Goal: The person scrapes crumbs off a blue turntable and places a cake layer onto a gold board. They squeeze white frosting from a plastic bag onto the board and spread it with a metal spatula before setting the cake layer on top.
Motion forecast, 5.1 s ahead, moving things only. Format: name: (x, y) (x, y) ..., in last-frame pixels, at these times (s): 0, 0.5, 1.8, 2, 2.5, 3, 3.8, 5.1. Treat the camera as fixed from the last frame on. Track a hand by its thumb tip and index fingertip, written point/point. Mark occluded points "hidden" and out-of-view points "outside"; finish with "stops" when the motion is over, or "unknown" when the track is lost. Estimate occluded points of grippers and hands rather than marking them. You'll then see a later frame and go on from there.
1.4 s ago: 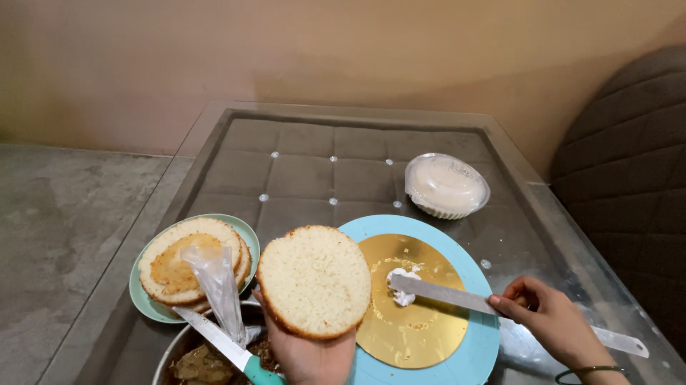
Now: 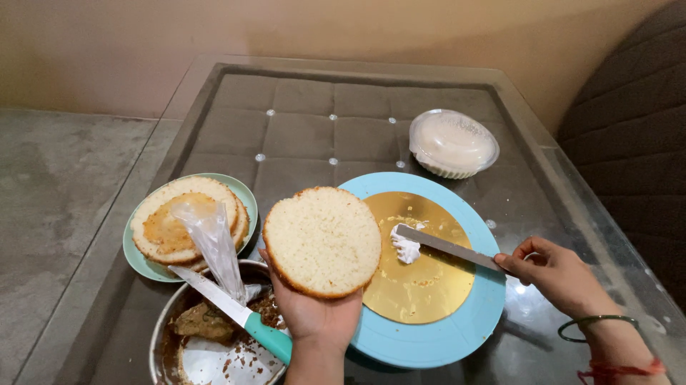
long flat metal ruler-like spatula: (519, 271) (521, 258) (504, 259) (510, 254) (516, 269) (521, 262) (517, 263) (515, 261)
left hand: (261, 252)/(300, 217) (264, 251)/(298, 214) (261, 253)/(295, 213) (261, 254)/(293, 213) (261, 253)/(293, 213) (263, 250)/(295, 212) (255, 252)/(283, 213) (255, 250)/(286, 213)
right hand: (497, 259)/(518, 270) (495, 250)/(520, 259) (479, 252)/(502, 259) (484, 243)/(508, 253) (499, 256)/(516, 265) (503, 252)/(521, 259) (494, 254)/(513, 258) (497, 252)/(514, 256)

